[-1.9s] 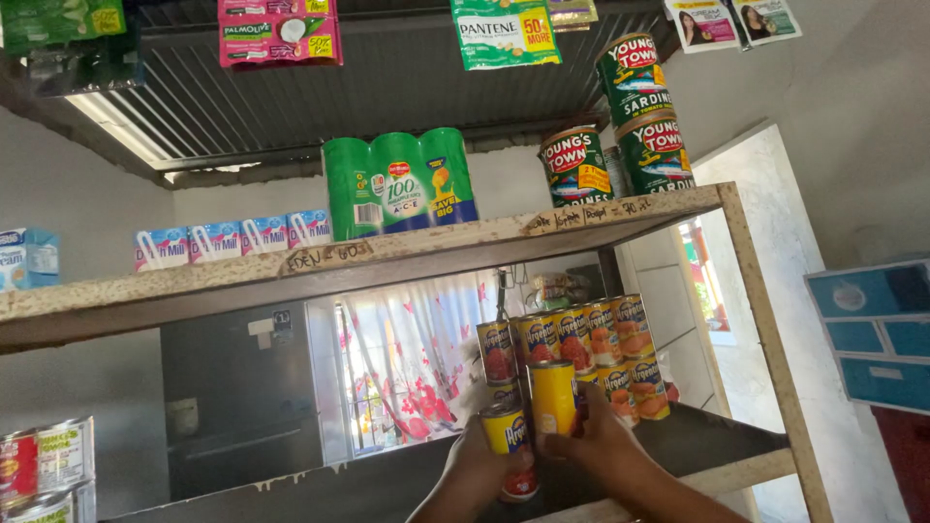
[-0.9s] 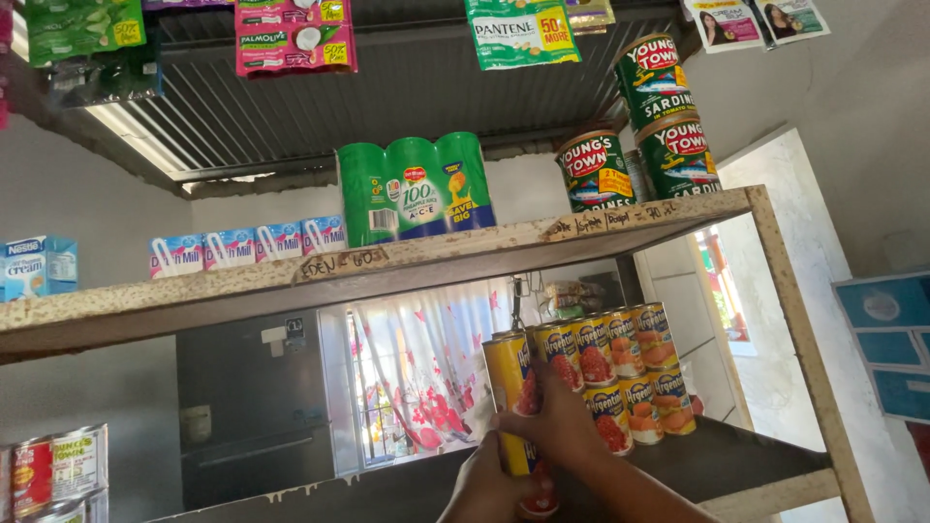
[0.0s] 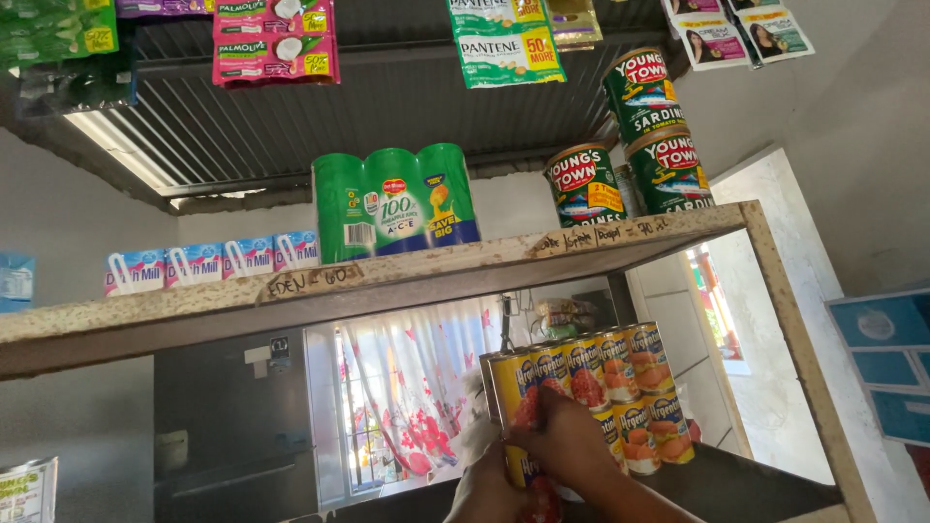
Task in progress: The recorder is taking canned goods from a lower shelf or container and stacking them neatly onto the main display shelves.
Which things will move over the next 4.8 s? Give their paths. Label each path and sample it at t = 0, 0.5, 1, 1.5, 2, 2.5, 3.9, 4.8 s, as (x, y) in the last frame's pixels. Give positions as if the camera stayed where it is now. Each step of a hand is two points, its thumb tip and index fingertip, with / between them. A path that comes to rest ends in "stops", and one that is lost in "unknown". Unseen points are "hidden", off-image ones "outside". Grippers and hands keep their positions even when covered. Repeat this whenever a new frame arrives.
yellow Argentina corned beef can: (533, 484) (534, 478) (535, 478) (532, 486) (527, 490) (526, 488) (523, 482) (510, 459)
left hand: (542, 493)/(524, 431) (540, 481)/(526, 434) (529, 412)/(539, 392) (521, 418)/(508, 417) (526, 420)/(508, 414) (523, 418)/(503, 407) (523, 414)/(497, 390) (476, 429)/(466, 411)
right hand: (506, 435)/(540, 412) (508, 429)/(536, 391) (506, 430)/(537, 379) (528, 458)/(538, 442) (529, 479)/(535, 463) (525, 481)/(528, 460) (519, 483)/(529, 464) (500, 449)/(511, 441)

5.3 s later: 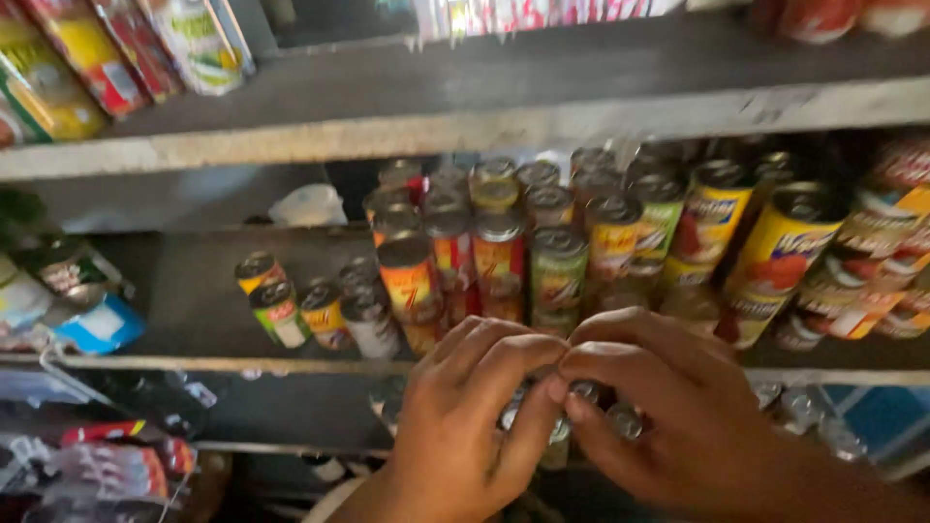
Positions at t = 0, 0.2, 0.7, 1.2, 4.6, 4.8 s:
yellow Argentina corned beef can: hidden hidden hidden outside (709, 244) (877, 12)
yellow Argentina corned beef can: hidden hidden hidden hidden (577, 232) (642, 86)
left hand: (552, 377)/(552, 342) (469, 473)/(467, 453) outside outside (600, 243)/(561, 155) (680, 51)/outside
right hand: (567, 398)/(570, 358) (481, 496)/(474, 463) outside outside (715, 277)/(721, 168) (845, 59)/outside

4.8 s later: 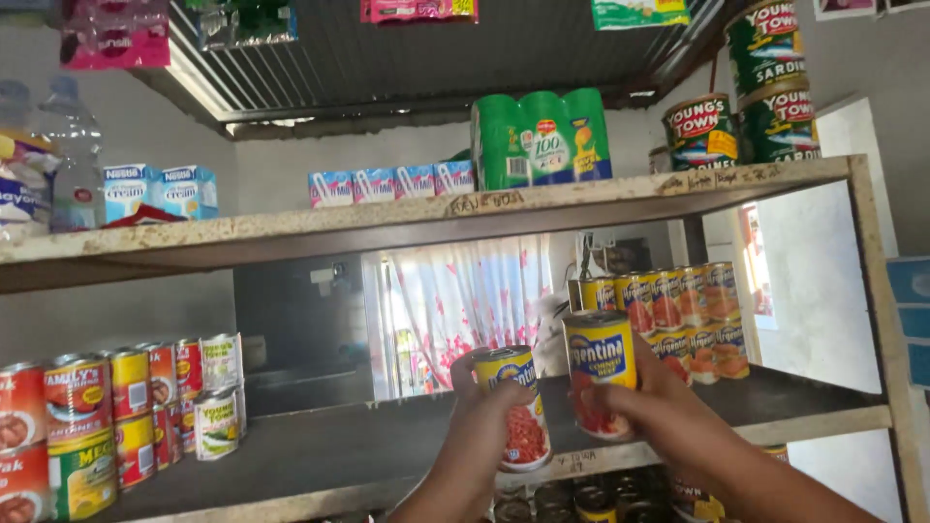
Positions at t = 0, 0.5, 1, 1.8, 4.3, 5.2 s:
yellow Argentina corned beef can: (602, 373) (555, 303) (544, 326) (537, 323) (556, 301) (556, 301)
yellow Argentina corned beef can: (513, 410) (548, 396) (554, 400) (549, 400) (562, 346) (562, 346)
left hand: (524, 393)/(492, 360) (561, 396)/(536, 362) (563, 403)/(541, 362) (553, 402)/(532, 375) unknown
right hand: (595, 394)/(587, 348) (545, 310)/(543, 293) (540, 335)/(532, 314) (543, 348)/(527, 341) unknown

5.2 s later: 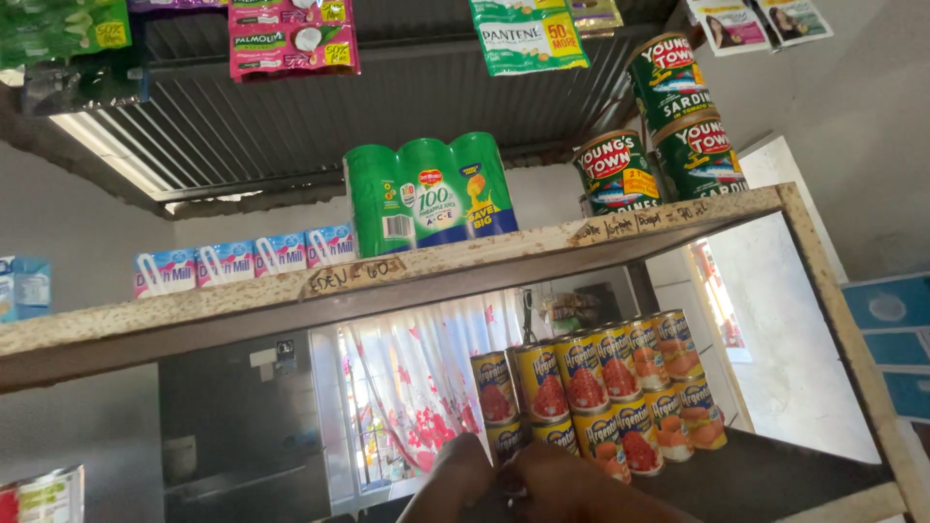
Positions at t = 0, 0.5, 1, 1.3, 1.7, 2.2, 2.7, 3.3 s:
left hand: (491, 502)/(500, 485) (444, 500)/(455, 458) outside unknown
right hand: (518, 508)/(518, 495) (451, 518)/(450, 489) outside unknown

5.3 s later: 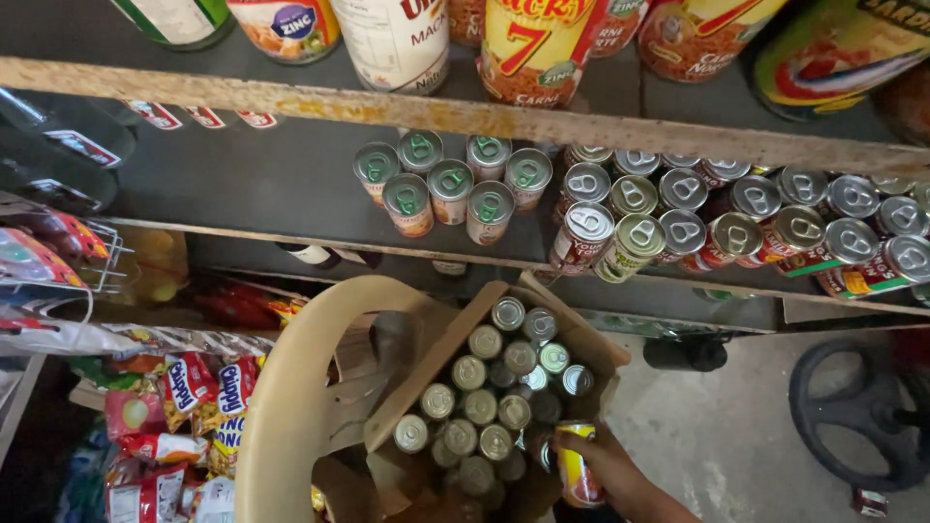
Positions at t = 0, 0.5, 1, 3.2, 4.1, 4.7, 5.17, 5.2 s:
right hand: (560, 435)/(556, 437) (557, 435)/(554, 433) (559, 442)/(554, 429) outside unknown

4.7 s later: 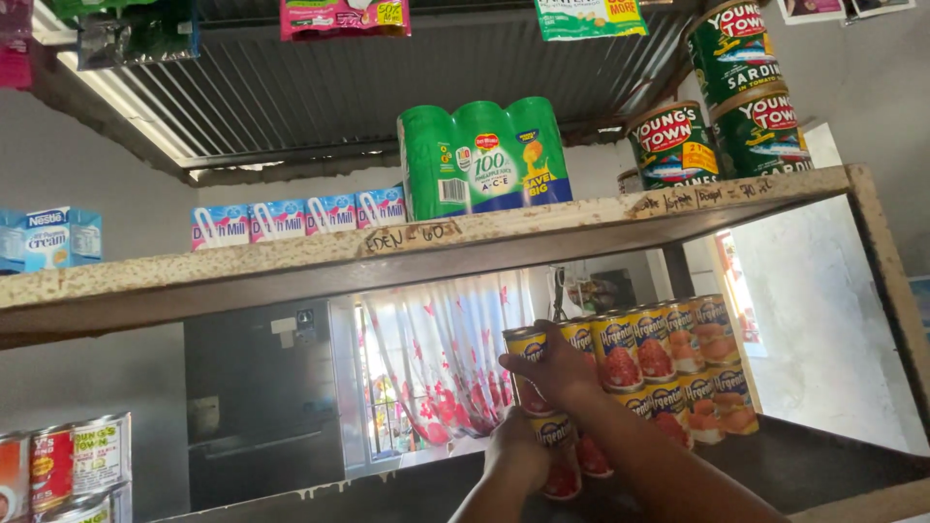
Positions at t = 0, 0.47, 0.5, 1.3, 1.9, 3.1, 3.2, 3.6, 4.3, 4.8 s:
yellow Argentina corned beef can: (532, 369) (524, 366) (523, 365) (526, 366) (522, 368) (518, 375) (520, 376) (530, 393) hidden hidden
yellow Argentina corned beef can: (557, 456) (547, 459) (548, 459) (545, 458) (542, 458) (538, 457) (539, 455) (540, 458) hidden hidden
left hand: (576, 442)/(527, 421) (549, 443)/(518, 416) (548, 443)/(516, 417) (556, 439)/(537, 414) (549, 438)/(542, 424) (545, 440)/(515, 408) (540, 438)/(502, 412) (522, 471)/(494, 430) outside unknown
right hand: (504, 359)/(541, 326) (519, 386)/(549, 308) (518, 385)/(547, 306) (519, 411)/(508, 333) (515, 407)/(506, 332) (517, 399)/(511, 331) (520, 390)/(513, 337) (536, 450)/(528, 399) outside unknown

